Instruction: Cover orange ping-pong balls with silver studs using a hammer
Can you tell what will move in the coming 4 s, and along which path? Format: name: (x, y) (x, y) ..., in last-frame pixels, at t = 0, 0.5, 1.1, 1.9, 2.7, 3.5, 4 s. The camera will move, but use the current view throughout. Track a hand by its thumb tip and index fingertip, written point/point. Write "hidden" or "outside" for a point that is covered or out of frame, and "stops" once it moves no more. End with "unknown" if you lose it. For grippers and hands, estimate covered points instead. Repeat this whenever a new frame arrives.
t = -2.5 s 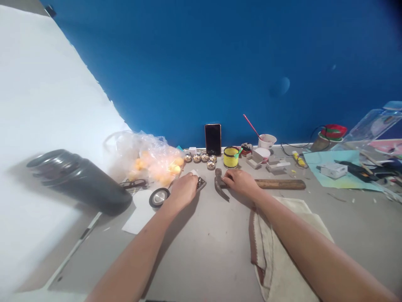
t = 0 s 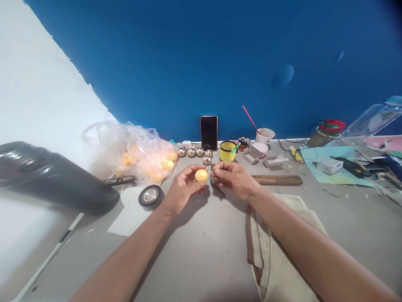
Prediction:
small silver stud: hidden (211, 173) (210, 179) hidden hidden (201, 177) (202, 183)
left hand: (207, 182)/(204, 170) (210, 183)/(205, 172) (210, 185)/(205, 174) (214, 188)/(205, 177) (206, 176)/(210, 173) (210, 184)/(208, 174) (208, 189)/(206, 179)
right hand: (213, 171)/(216, 173) (213, 173)/(216, 175) (207, 181)/(211, 182) (207, 182)/(212, 181) (205, 190)/(205, 176) (228, 183)/(221, 175) (220, 177)/(221, 174)

